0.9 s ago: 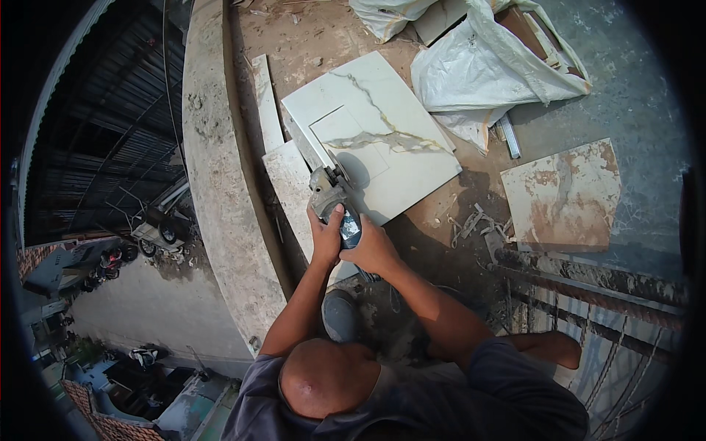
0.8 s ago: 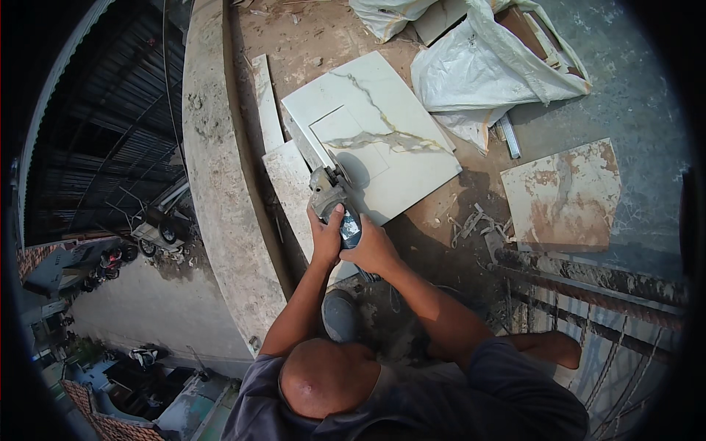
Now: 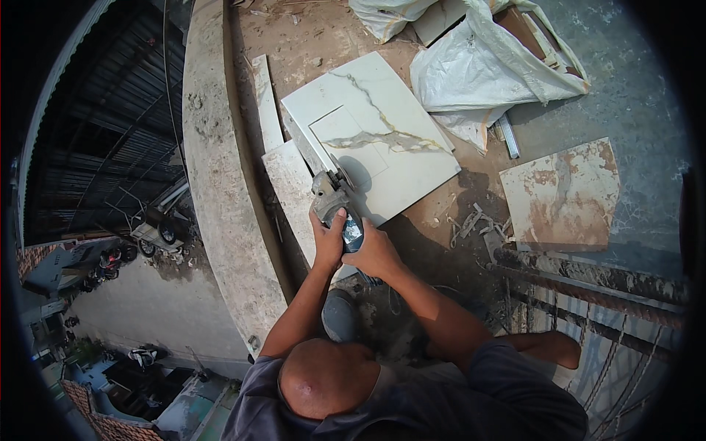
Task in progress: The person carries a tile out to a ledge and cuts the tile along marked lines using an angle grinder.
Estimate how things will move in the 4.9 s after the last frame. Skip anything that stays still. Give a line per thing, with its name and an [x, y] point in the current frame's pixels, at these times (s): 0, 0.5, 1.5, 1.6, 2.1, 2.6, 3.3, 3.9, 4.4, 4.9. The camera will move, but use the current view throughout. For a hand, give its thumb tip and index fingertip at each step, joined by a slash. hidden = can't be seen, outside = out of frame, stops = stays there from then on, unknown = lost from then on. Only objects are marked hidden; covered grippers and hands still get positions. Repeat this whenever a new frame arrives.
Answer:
angle grinder: [336, 205] [338, 206] [339, 209] [339, 209] [319, 175] [304, 157] stops
left hand: [342, 210]/[327, 199] [343, 212]/[328, 201] [345, 214]/[328, 203] [345, 214]/[328, 202] [323, 180]/[309, 171] [308, 161]/[296, 156] stops

